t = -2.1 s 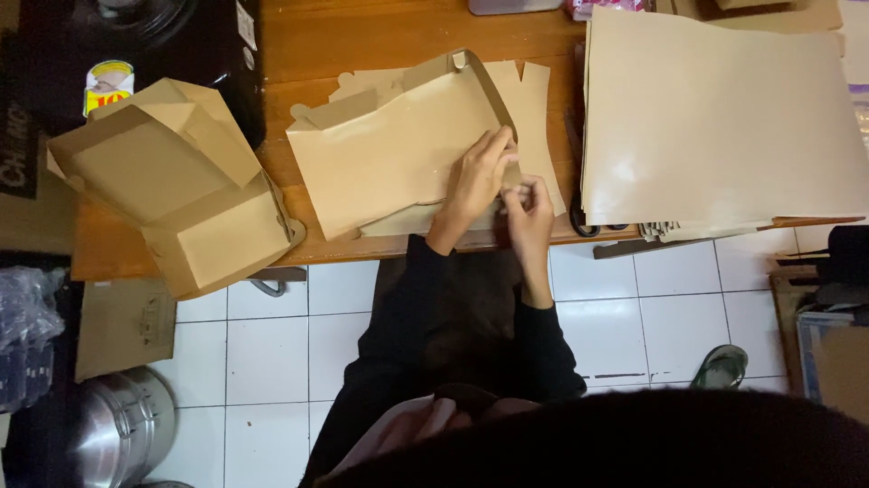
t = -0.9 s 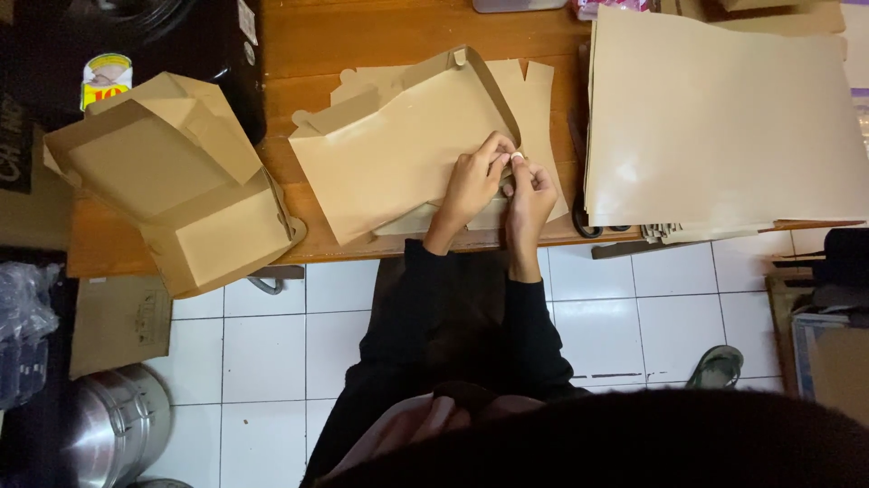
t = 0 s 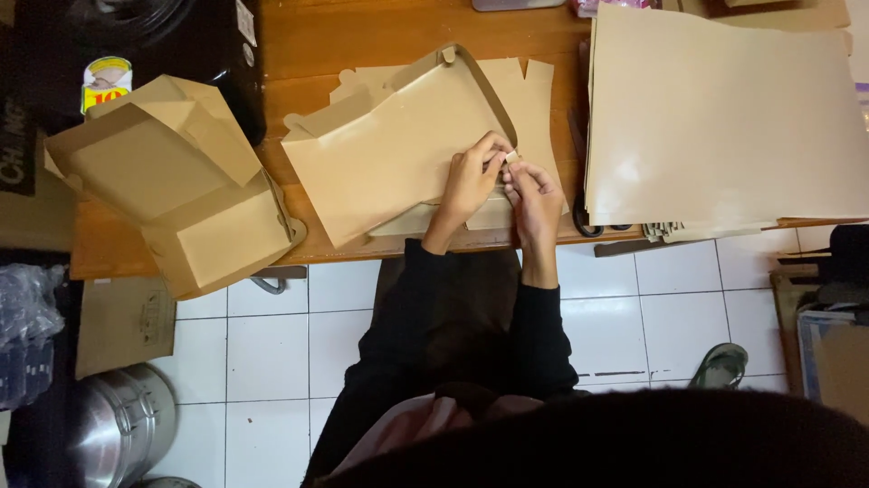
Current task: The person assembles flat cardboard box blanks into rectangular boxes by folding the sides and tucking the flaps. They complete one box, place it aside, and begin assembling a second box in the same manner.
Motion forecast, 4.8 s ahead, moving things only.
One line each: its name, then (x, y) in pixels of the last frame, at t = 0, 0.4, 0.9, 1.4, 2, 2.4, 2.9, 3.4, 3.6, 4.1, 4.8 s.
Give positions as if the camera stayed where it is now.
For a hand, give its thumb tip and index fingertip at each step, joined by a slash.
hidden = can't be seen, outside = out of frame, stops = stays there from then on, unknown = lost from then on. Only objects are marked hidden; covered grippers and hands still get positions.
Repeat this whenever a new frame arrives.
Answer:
brown cardboard clamshell box: (398, 144) (402, 146) (390, 149) (400, 141) (402, 143) (408, 143) (413, 137) (452, 103) (447, 101) (468, 92) (434, 109)
left hand: (504, 154)/(514, 148) (505, 163)/(519, 154) (496, 176)/(503, 166) (489, 185)/(498, 175) (507, 194)/(504, 175) (511, 177)/(519, 170) (411, 195)/(419, 195) (440, 195)/(446, 167) (425, 187)/(424, 180) (451, 187)/(449, 181) (454, 181)/(447, 175)
right hand: (513, 165)/(517, 163) (511, 166)/(515, 160) (515, 183)/(527, 153) (506, 177)/(509, 177) (510, 176)/(515, 174) (527, 185)/(528, 176) (457, 198)/(459, 205) (467, 173)/(481, 170) (463, 190)/(482, 154) (481, 175)/(500, 137) (475, 168)/(478, 133)

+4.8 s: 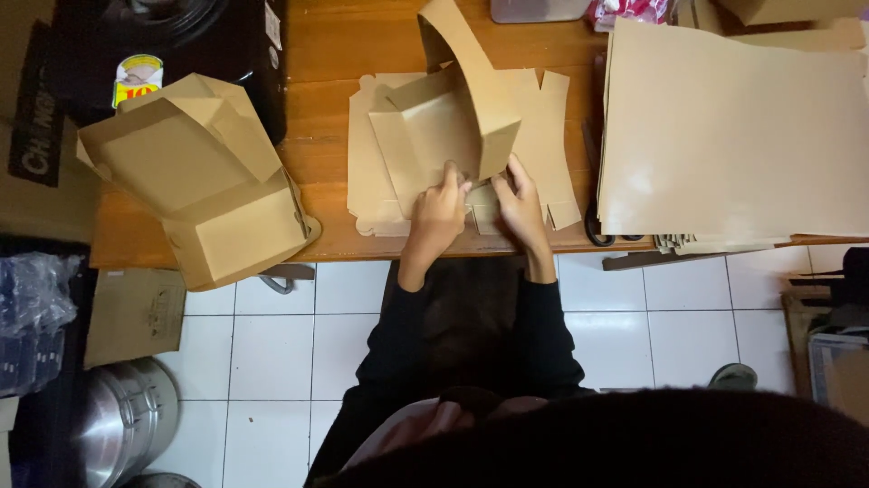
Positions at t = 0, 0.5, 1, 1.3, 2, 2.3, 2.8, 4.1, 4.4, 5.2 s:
brown cardboard clamshell box: (451, 115) (435, 104) (411, 121) (420, 118) (420, 119) (413, 118) (406, 123) (414, 143) (404, 144) (470, 138)
left hand: (467, 186)/(461, 180) (463, 186)/(455, 183) (453, 183)/(439, 160) (452, 191)/(447, 180) (458, 192)/(448, 165) (445, 187)/(434, 165) (448, 174)/(443, 146) (443, 190)/(429, 165) (447, 184)/(430, 156) (465, 190)/(466, 146)
right hand: (488, 174)/(493, 140) (487, 175)/(485, 144) (473, 193)/(502, 147) (476, 178)/(511, 147) (463, 180)/(497, 153) (465, 179)/(514, 145) (457, 196)/(486, 174) (455, 194)/(473, 196) (475, 188)/(483, 187) (502, 176)/(560, 153)

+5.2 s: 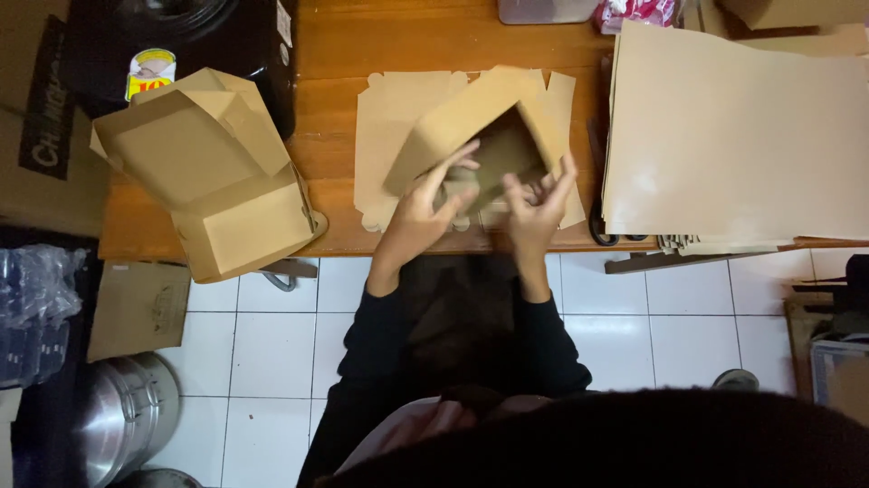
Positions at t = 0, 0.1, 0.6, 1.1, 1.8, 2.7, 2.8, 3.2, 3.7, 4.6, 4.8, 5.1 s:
brown cardboard clamshell box: (478, 138) (472, 138) (413, 148) (419, 151) (426, 160) (426, 162) (426, 162) (426, 159) (422, 163) (435, 126) (444, 120) (449, 116)
left hand: (473, 189)/(474, 145) (486, 235)/(481, 172) (460, 204)/(477, 203) (479, 194)/(486, 172) (468, 182)/(466, 169) (469, 190)/(468, 179) (464, 189)/(463, 180) (465, 193)/(459, 192) (469, 199)/(470, 178) (439, 193)/(430, 176) stops
right hand: (509, 177)/(566, 153) (540, 165)/(567, 144) (491, 188)/(497, 169) (502, 187)/(510, 151) (491, 194)/(521, 154) (488, 179)/(560, 148) (491, 181)/(551, 150) (481, 180)/(529, 154) (473, 179)/(483, 161) (468, 204)/(485, 205) (471, 198)/(488, 205) (473, 194)/(488, 201)

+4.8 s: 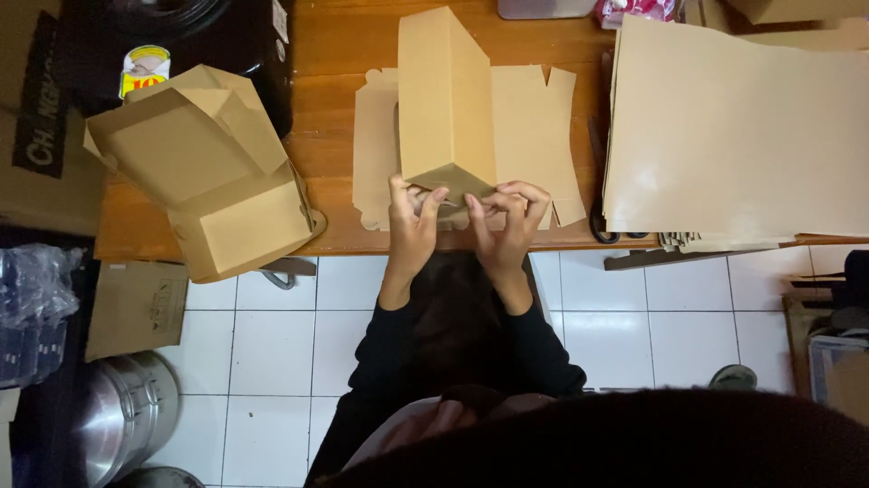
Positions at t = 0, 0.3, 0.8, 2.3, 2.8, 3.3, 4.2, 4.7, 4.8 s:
brown cardboard clamshell box: (444, 115) (449, 111) (454, 121) (449, 235) (464, 241) (455, 247) (455, 260) stops
left hand: (438, 189)/(425, 178) (441, 188)/(428, 174) (443, 190)/(431, 169) (365, 167)/(390, 151) (395, 190)/(400, 159) (381, 212)/(396, 148) (413, 184)/(409, 178) (407, 172)/(422, 181) (402, 177)/(417, 184)
right hand: (471, 194)/(487, 201) (473, 190)/(488, 198) (467, 203)/(520, 177) (613, 168)/(589, 123) (529, 184)/(534, 133) (541, 207)/(520, 167) (521, 177)/(494, 158) (537, 171)/(505, 149) (521, 186)/(506, 173)

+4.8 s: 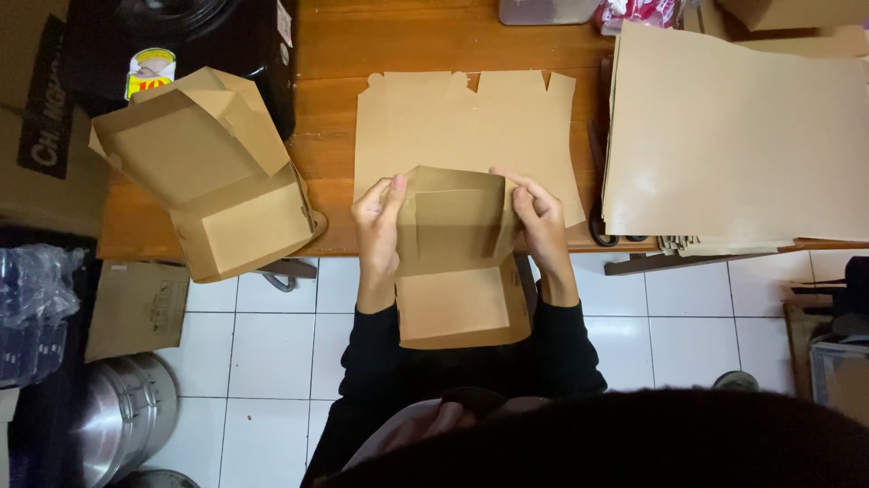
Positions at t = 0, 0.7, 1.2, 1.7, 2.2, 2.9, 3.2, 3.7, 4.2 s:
brown cardboard clamshell box: (459, 259) (461, 261) (451, 234) (471, 222) (415, 194) (374, 130) (385, 112) stops
brown cardboard clamshell box: (208, 176) (208, 176) (208, 176) (208, 176) (208, 176) (208, 176) (210, 183) (223, 244) (223, 231)
left hand: (403, 179)/(417, 186) (402, 168)/(415, 165) (367, 182)/(372, 181) (405, 204)/(389, 188) (344, 207)/(335, 194) (295, 224)/(274, 209) (305, 211)/(303, 208) (286, 254)/(284, 238) (286, 254)/(285, 236)
right hand: (520, 188)/(506, 176) (523, 177)/(510, 196) (519, 204)/(501, 213) (547, 183)/(543, 177) (486, 210)/(504, 193) (431, 128)/(430, 71) (425, 165)/(419, 150) (316, 244)/(324, 241) (315, 247)/(327, 223)

